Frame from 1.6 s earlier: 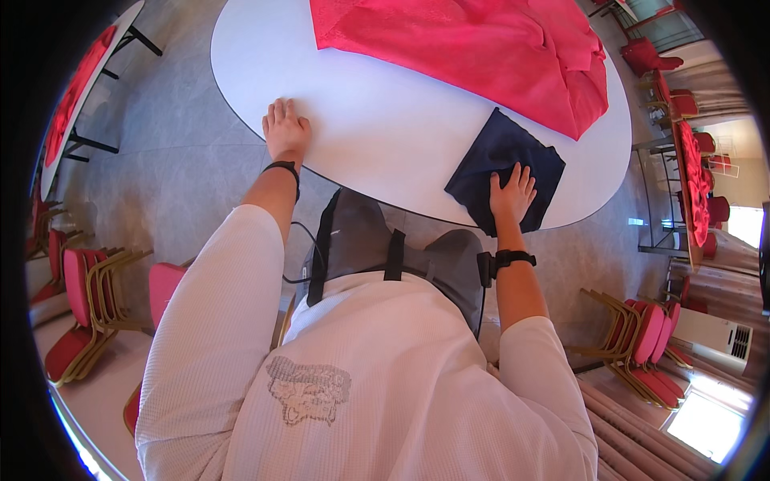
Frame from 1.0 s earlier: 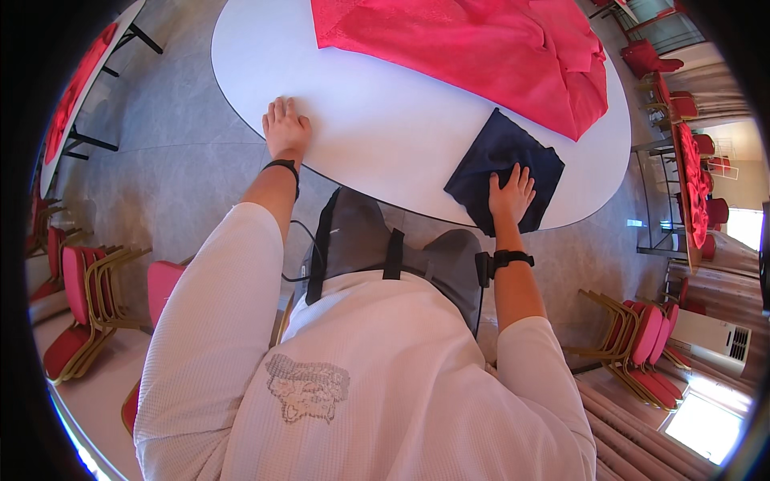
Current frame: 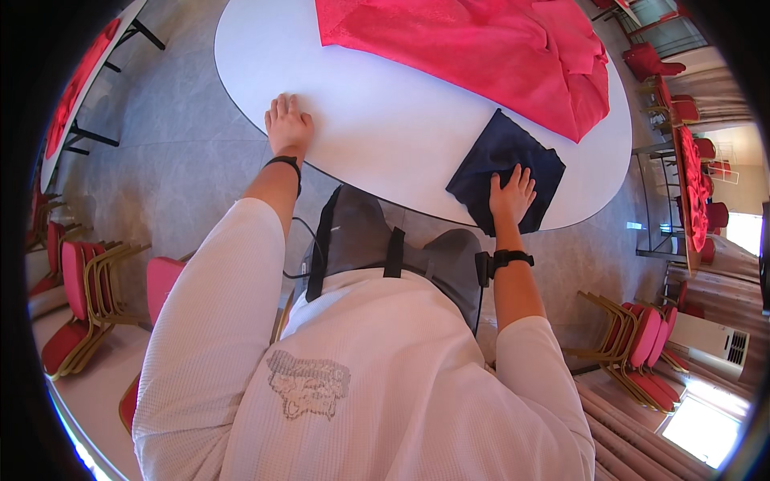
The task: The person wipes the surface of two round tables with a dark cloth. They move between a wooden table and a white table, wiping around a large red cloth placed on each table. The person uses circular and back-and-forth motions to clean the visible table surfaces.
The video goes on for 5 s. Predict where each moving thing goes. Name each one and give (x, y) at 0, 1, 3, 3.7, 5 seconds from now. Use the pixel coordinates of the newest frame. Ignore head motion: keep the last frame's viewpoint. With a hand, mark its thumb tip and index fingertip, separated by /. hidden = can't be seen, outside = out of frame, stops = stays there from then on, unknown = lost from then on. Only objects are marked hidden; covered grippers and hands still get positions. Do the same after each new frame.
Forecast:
dark navy cloth: (507, 170) (530, 185) (411, 143) (485, 156) (401, 122)
right hand: (492, 172)/(517, 161) (514, 175)/(541, 172) (389, 153)/(417, 125) (468, 150)/(499, 143) (390, 131)/(406, 98)

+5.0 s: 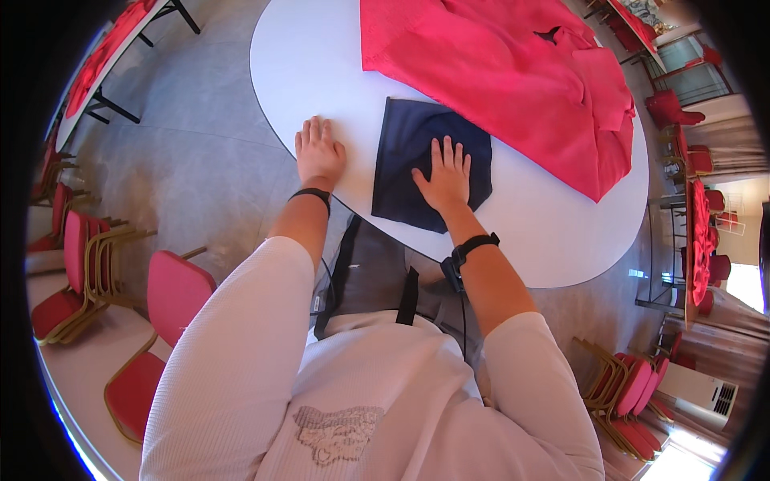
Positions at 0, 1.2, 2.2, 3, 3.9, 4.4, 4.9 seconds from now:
dark navy cloth: (430, 162) (496, 194) (441, 197) (466, 218) (488, 185) (492, 165) (478, 153)
left hand: (333, 142)/(325, 121) (329, 146)/(321, 124) (339, 140)/(313, 124) (341, 146)/(311, 130) (332, 155)/(313, 138) (338, 153)/(313, 136) (345, 156)/(320, 139)
right hand: (417, 170)/(437, 139) (480, 190)/(512, 176) (404, 224)/(446, 181) (438, 272)/(473, 210) (460, 193)/(504, 167) (468, 152)/(507, 138) (458, 136)/(491, 125)

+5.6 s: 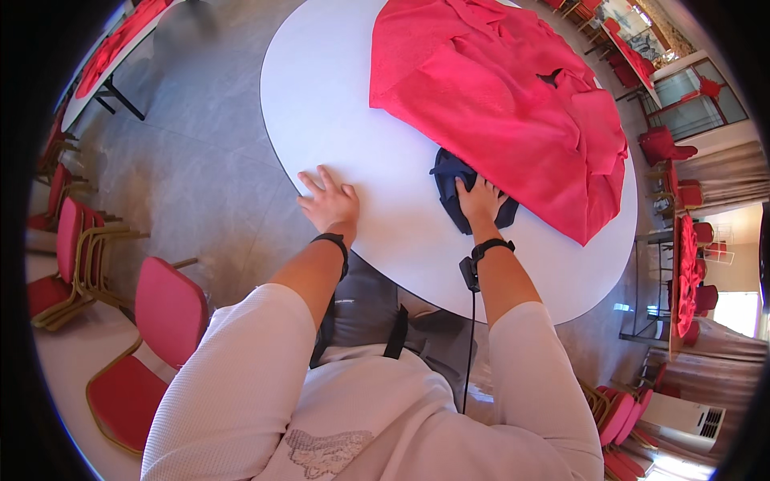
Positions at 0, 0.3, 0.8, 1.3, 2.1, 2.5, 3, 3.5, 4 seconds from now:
dark navy cloth: (470, 192) (469, 197) (466, 203) (464, 208) stops
right hand: (457, 179)/(486, 165) (454, 185)/(482, 169) (450, 198)/(477, 181) (447, 200)/(475, 183) unknown

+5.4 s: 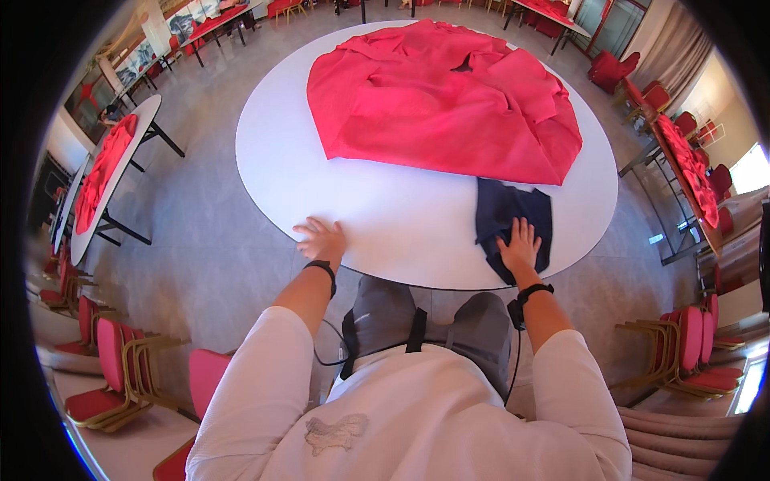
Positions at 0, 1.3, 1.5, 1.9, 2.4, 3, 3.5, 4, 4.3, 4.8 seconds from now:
dark navy cloth: (514, 228) (468, 228) (464, 228) (467, 228) (466, 228) (461, 227) (462, 227) (465, 220) (460, 217) (431, 224)
left hand: (335, 224)/(305, 218) (364, 207)/(404, 205) outside/(352, 464) outside outside (452, 459)/(488, 445) (356, 209)/(329, 189) (338, 219)/(330, 207) (349, 216)/(341, 205) (334, 212)/(326, 208)
right hand: (494, 238)/(514, 216) (444, 238)/(472, 215) (442, 239)/(470, 215) (444, 239)/(471, 215) (444, 238)/(471, 215) (442, 237)/(467, 214) (441, 236)/(467, 213) (445, 222)/(469, 200) (437, 216)/(464, 195) (416, 241)/(434, 209)

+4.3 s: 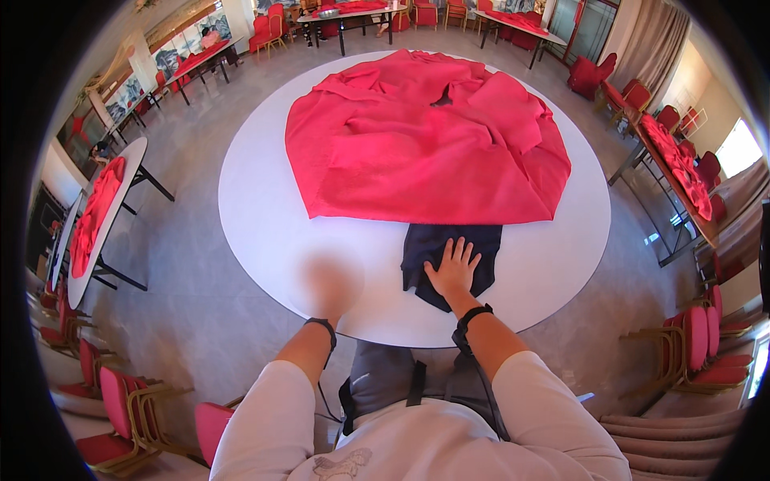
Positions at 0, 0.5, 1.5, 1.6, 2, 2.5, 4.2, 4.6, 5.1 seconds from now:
dark navy cloth: (450, 262) (422, 274) (473, 255) (452, 257) (397, 273) (506, 267) (509, 273) (507, 272) (439, 268)
left hand: (338, 270)/(329, 260) (323, 266)/(315, 262) (331, 271)/(322, 259) (332, 272)/(324, 261) (339, 273)/(328, 258) (333, 269)/(318, 253) (346, 261)/(320, 250) (353, 263)/(321, 249) unknown
right hand: (427, 264)/(452, 239) (408, 293)/(423, 259) (449, 256)/(478, 238) (427, 255)/(455, 234) (375, 291)/(391, 256) (488, 279)/(509, 256) (491, 288)/(513, 267) (484, 282)/(512, 264) (411, 289)/(441, 255)

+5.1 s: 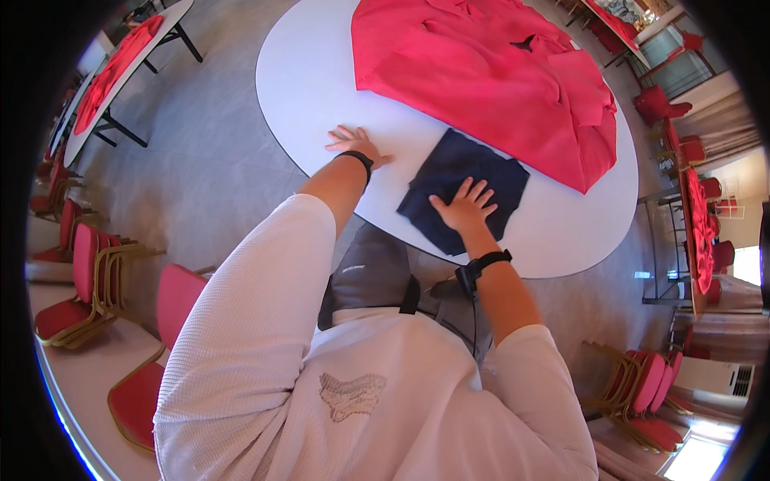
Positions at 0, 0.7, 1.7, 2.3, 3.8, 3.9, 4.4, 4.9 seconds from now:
dark navy cloth: (464, 191) (457, 195) (334, 133) (446, 184) (415, 176) (441, 184) (428, 152) (352, 117)
right hand: (432, 198)/(472, 180) (511, 211)/(525, 200) (520, 227)/(535, 217) (519, 226)/(534, 217) (520, 228)/(533, 219) (520, 229)/(533, 219) (519, 232)/(532, 222) (520, 236)/(533, 226)

